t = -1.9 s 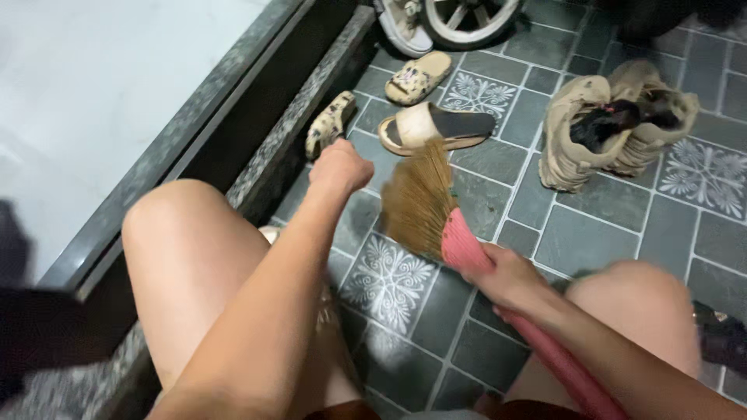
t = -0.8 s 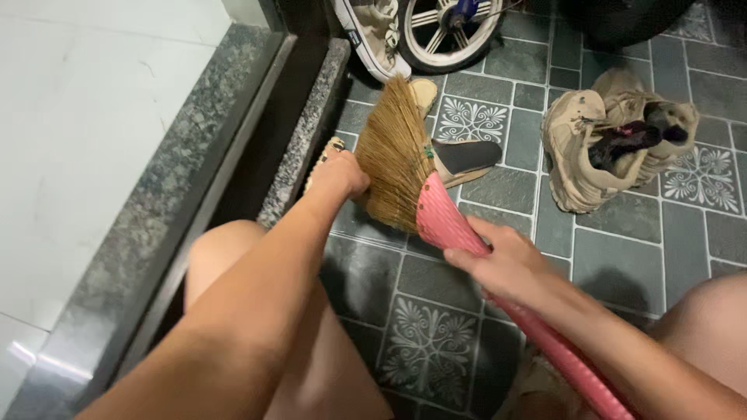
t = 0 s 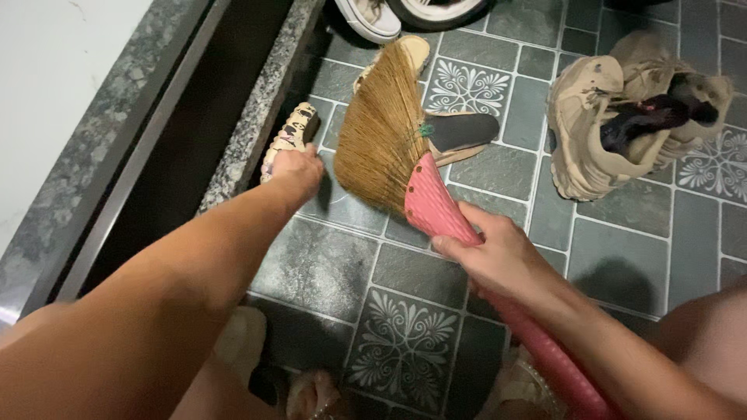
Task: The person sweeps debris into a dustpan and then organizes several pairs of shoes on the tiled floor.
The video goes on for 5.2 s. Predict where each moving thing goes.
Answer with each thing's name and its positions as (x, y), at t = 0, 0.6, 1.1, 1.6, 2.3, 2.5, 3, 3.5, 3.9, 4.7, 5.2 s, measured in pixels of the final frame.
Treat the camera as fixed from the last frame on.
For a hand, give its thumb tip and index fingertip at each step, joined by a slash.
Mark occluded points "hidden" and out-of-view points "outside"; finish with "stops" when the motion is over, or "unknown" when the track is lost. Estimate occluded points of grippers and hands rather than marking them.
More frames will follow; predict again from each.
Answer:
straw broom with pink handle: (441, 212) (439, 197) (379, 246) (392, 204) (401, 234) (380, 222) (416, 248) (412, 248) (381, 224) (436, 224) (543, 250)
small cream patterned slide: (289, 142) (302, 252) (307, 304) (285, 270) (275, 261) (269, 233) stops
beige slide with dark insole: (449, 135) (449, 135) (449, 135) (449, 135) (449, 135) (449, 135) (438, 138) (435, 138) (441, 48) (316, 168) (331, 186)
left hand: (305, 176)/(311, 166) (322, 226)/(319, 227) (322, 289)/(315, 274) (307, 262)/(293, 246) (290, 238)/(283, 236) (296, 167)/(278, 160) (409, 137)/(413, 132) (403, 146)/(402, 142) (368, 81)/(369, 81) (302, 209)/(308, 205) (308, 211)/(318, 203)
right hand: (432, 239)/(439, 223) (437, 227)/(439, 199) (386, 270)/(386, 239) (397, 233)/(397, 203) (400, 265)/(403, 230) (378, 244)/(385, 217) (420, 274)/(431, 238) (413, 272)/(423, 237) (378, 247)/(375, 229) (434, 250)/(438, 223) (546, 281)/(536, 261)

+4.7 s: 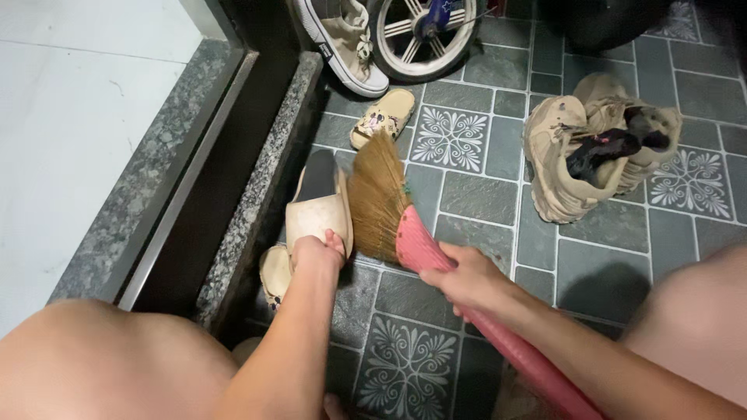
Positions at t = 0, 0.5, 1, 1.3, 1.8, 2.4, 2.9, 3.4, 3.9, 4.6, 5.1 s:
straw broom with pink handle: (425, 251) (518, 269) (547, 238) (535, 206) (488, 175) (483, 172) (396, 160) (424, 188) (438, 140) (472, 132) (517, 223)
small cream patterned slide: (383, 119) (383, 119) (383, 119) (383, 119) (383, 112) (374, 146) (316, 157) (327, 155) (331, 147) (322, 156) (322, 156)
beige slide with dark insole: (320, 208) (336, 221) (362, 189) stops
left hand: (309, 244)/(314, 240) (315, 245)/(323, 237) (380, 171)/(378, 174) (413, 150)/(408, 152) (411, 128)/(398, 105) (376, 157)/(372, 155) (332, 158)/(317, 158) (338, 160)/(323, 156) (336, 155)/(331, 154) (375, 203)/(363, 180) (369, 217)/(362, 211)
right hand: (423, 273)/(428, 250) (520, 296)/(514, 279) (551, 260)/(540, 246) (531, 225)/(533, 203) (474, 195)/(498, 178) (471, 188)/(483, 174) (391, 177)/(394, 157) (421, 206)/(431, 187) (434, 147)/(436, 154) (467, 142)/(468, 149) (511, 239)/(514, 252)

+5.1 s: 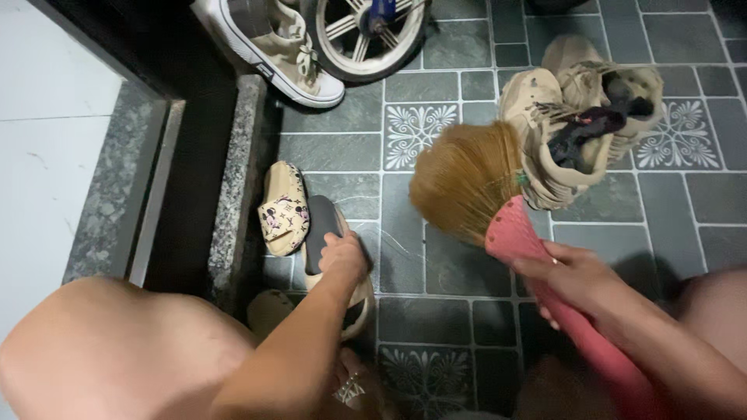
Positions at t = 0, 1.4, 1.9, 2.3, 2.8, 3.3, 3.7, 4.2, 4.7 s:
straw broom with pink handle: (516, 239) (472, 245) (556, 380) (475, 345) (664, 406) (731, 322) outside outside (737, 259)
left hand: (357, 243)/(348, 236) (410, 153)/(403, 133) (442, 135)/(437, 113) (426, 134)/(419, 111) (463, 156)/(457, 136) (596, 174)/(583, 143) (634, 193)/(604, 137) (589, 178)/(608, 110) (584, 176)/(595, 119)
right hand: (513, 259)/(518, 270) (462, 256)/(460, 260) outside/(575, 404) (470, 361)/(473, 341) outside (727, 358)/(737, 349) outside (724, 265)/(728, 275) (715, 273)/(723, 280)

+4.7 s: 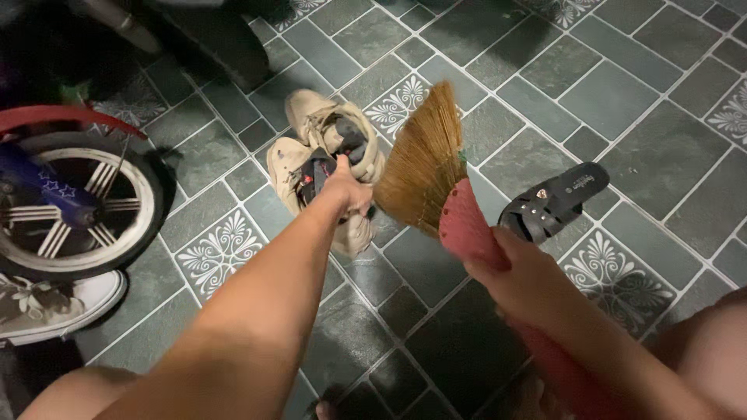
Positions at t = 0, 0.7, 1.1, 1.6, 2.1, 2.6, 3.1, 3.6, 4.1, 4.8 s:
straw broom with pink handle: (470, 231) (479, 239) (467, 253) (314, 264) (300, 261) (360, 245) (252, 240) (332, 235) (241, 228) (438, 214)
pair of beige sneakers with socks inside: (327, 166) (326, 189) (270, 245) (160, 344) (174, 334) (184, 321) (174, 332) (182, 317) stops
left hand: (364, 206)/(338, 155) (351, 218)/(338, 205) (286, 265)/(275, 255) (160, 331)/(144, 332) (190, 317)/(174, 321) (261, 301)/(213, 296) (292, 332)/(226, 323) (301, 331)/(245, 323) (311, 333)/(259, 317) (310, 324)/(267, 314)
right hand: (462, 259)/(480, 248) (471, 267)/(486, 259) (470, 293)/(474, 272) (321, 291)/(326, 275) (303, 278)/(306, 267) (366, 280)/(367, 263) (270, 263)/(274, 262) (352, 264)/(354, 263) (252, 244)/(256, 244) (448, 245)/(457, 234)

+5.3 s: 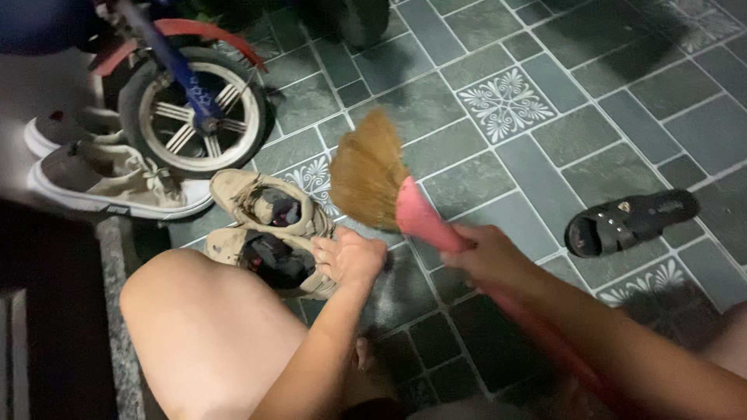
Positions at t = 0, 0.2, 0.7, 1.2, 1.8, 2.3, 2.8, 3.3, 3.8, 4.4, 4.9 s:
straw broom with pink handle: (430, 224) (510, 225) (554, 246) (594, 247) (599, 253) (573, 237) (478, 205) (586, 194) (515, 153) (466, 102) (593, 156)
black studded sandal: (630, 222) (630, 222) (630, 222) (626, 217) (610, 222) (600, 117) (376, 176) (365, 201) stops
left hand: (376, 242)/(335, 229) (407, 218)/(382, 198) (630, 204)/(636, 190) (614, 227)/(644, 210) (592, 228)/(594, 224) (598, 117)/(596, 102) (383, 164)/(370, 158) (372, 198)/(359, 193) (401, 209)/(387, 191) (429, 225)/(415, 205) (439, 214)/(429, 195)
right hand: (445, 257)/(440, 238) (522, 263)/(520, 253) (559, 279)/(555, 281) (606, 277)/(589, 264) (610, 286)/(603, 282) (615, 308)/(606, 288) (503, 256)/(496, 244) (597, 249)/(594, 230) (529, 217)/(530, 226) (481, 153)/(478, 149) (609, 237)/(608, 243)

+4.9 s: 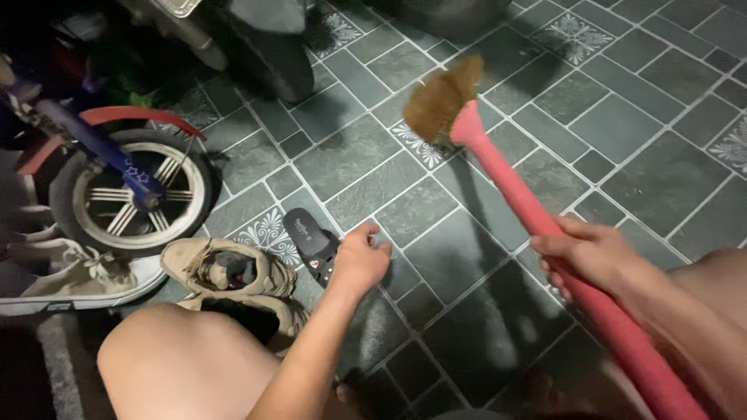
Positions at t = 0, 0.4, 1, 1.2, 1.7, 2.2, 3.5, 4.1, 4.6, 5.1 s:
straw broom with pink handle: (500, 171) (420, 144) (545, 167) (578, 160) (543, 138) (599, 169) (455, 177) (568, 210) (487, 224) (517, 247)
left hand: (386, 246)/(374, 229) (395, 244)/(381, 228) (400, 251)/(387, 235) (409, 250)/(396, 235) (407, 251)/(393, 236) (419, 248)/(407, 234) (441, 211)/(444, 214) (398, 248)/(405, 246) (402, 241)/(407, 239) (403, 242)/(411, 239)
right hand: (529, 239)/(531, 243) (429, 174)/(429, 168) (567, 217)/(563, 219) (604, 225)/(596, 220) (543, 149)/(543, 159) (646, 259)/(645, 274) (457, 188)/(460, 196) (571, 232)/(573, 241) (514, 277)/(513, 259) (548, 303)/(561, 284)

